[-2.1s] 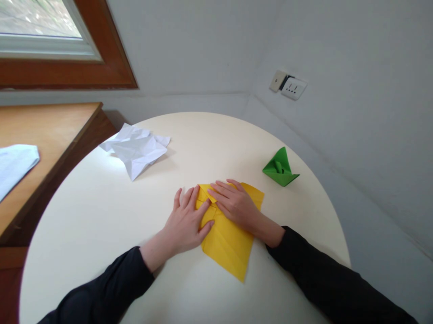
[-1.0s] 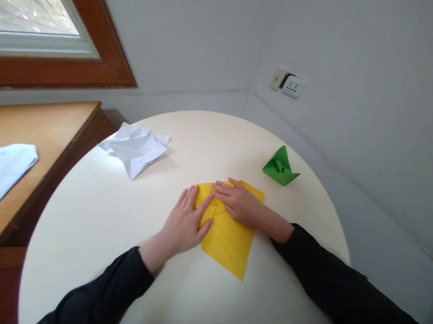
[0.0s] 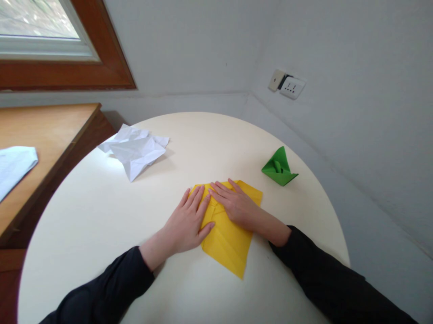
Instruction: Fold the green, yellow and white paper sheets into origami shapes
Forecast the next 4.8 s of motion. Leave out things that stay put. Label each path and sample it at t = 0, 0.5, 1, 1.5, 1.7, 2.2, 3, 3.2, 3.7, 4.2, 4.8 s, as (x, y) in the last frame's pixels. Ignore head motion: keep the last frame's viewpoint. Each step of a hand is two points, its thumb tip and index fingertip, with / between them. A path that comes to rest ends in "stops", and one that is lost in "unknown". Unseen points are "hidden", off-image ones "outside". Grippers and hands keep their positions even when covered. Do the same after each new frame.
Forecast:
right hand: (225, 202)/(209, 192) (235, 195)/(221, 184) (233, 198)/(216, 190) (229, 200)/(213, 192) (227, 200)/(211, 194) (217, 204)/(208, 205) (208, 206)/(212, 211) (209, 202)/(212, 208) (210, 202)/(212, 207) (210, 202)/(212, 207) (212, 200)/(209, 200)

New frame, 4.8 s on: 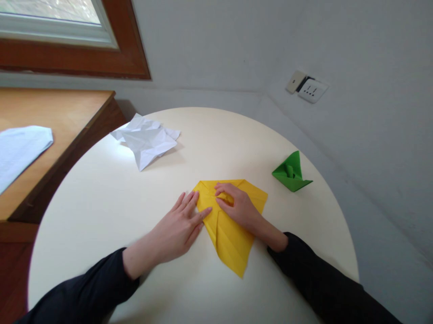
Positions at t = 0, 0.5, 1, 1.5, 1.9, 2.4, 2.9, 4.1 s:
yellow paper sheet: (231, 227) (231, 226) (231, 225) (232, 226) (232, 226) (230, 226) (231, 226) (221, 236)
left hand: (200, 225)/(212, 210) (199, 225)/(211, 216) (200, 224)/(208, 221) (205, 220)/(209, 225) (205, 218)/(215, 214) (203, 220)/(215, 208) (210, 220)/(216, 204) (208, 223)/(216, 214)
right hand: (220, 198)/(217, 197) (221, 198)/(217, 200) (222, 198)/(218, 201) (223, 198)/(218, 200) (223, 201)/(219, 204) (222, 202)/(219, 205) (223, 201)/(219, 205) (223, 217)/(211, 209)

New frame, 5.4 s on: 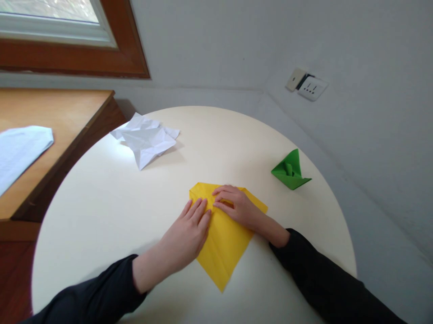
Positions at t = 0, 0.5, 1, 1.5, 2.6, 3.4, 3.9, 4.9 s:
yellow paper sheet: (223, 233) (224, 233) (224, 233) (223, 233) (226, 232) (233, 235) (238, 215) (244, 232)
left hand: (206, 227)/(212, 212) (206, 231)/(216, 210) (211, 229)/(216, 211) (189, 210)/(209, 201) (193, 199)/(204, 197) (196, 214)/(204, 216) (201, 205)/(200, 209) (207, 212)/(209, 212)
right hand: (215, 202)/(215, 206) (215, 203)/(215, 204) (217, 200)/(214, 203) (216, 201)/(214, 204) (217, 201)/(214, 204) (215, 216)/(215, 219) (229, 201)/(221, 201) (231, 221)/(222, 210)

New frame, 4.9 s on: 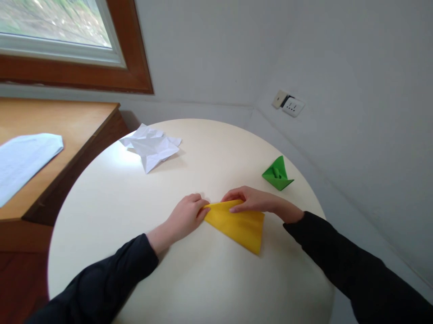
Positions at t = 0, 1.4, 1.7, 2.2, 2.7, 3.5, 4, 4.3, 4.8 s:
left hand: (208, 207)/(210, 209) (202, 214)/(207, 213) (202, 217)/(207, 210) (213, 242)/(223, 223) (220, 247)/(225, 225) stops
right hand: (230, 213)/(222, 206) (238, 230)/(226, 222) (238, 233)/(226, 223) (239, 234)/(224, 224) (238, 235)/(223, 226) (240, 236)/(227, 225) (241, 237)/(228, 226) (245, 238)/(232, 227) (251, 241)/(237, 229)

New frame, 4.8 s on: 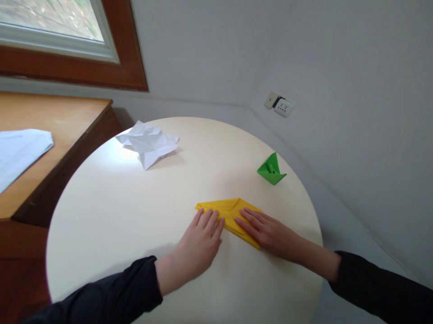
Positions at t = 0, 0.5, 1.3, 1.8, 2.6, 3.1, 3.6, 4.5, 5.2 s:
yellow paper sheet: (233, 218) (233, 218) (234, 218) (234, 218) (236, 218) (239, 230) (244, 243) (246, 248) (233, 214)
left hand: (222, 237)/(224, 219) (222, 238)/(224, 220) (222, 238)/(224, 219) (222, 238)/(224, 220) (222, 236)/(224, 220) (224, 235)/(227, 233) (222, 231)/(214, 206) (224, 242)/(216, 220) (213, 219)/(214, 225)
right hand: (249, 231)/(236, 220) (257, 232)/(242, 223) (271, 235)/(252, 226) (277, 237)/(257, 228) (269, 220)/(260, 221) (234, 230)/(230, 205) (235, 242)/(232, 219) (233, 242)/(232, 227) (234, 215)/(236, 223)

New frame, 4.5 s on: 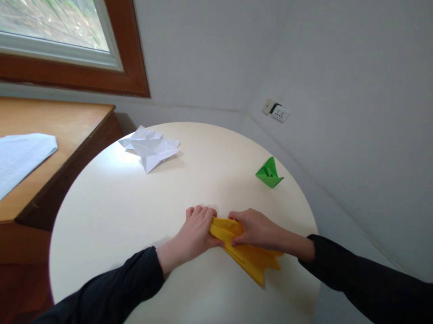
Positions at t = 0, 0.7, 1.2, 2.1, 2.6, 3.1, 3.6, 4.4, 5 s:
yellow paper sheet: (245, 249) (233, 216) (232, 219) (232, 217) (237, 216) (236, 208) (234, 206) (237, 212) (234, 209)
left hand: (224, 244)/(216, 222) (213, 221)/(214, 227) (220, 229)/(215, 233) (212, 217)/(219, 214) (211, 219)/(220, 219) (210, 227)/(218, 216) (209, 221)/(215, 214) (213, 215)/(209, 218) (215, 218)/(212, 219)
right hand: (232, 244)/(232, 229) (234, 217)/(235, 225) (238, 226)/(237, 227) (235, 214)/(239, 217) (224, 224)/(220, 221) (223, 222)/(217, 218) (224, 218)/(217, 215) (218, 215)/(215, 217) (219, 213)/(219, 218)

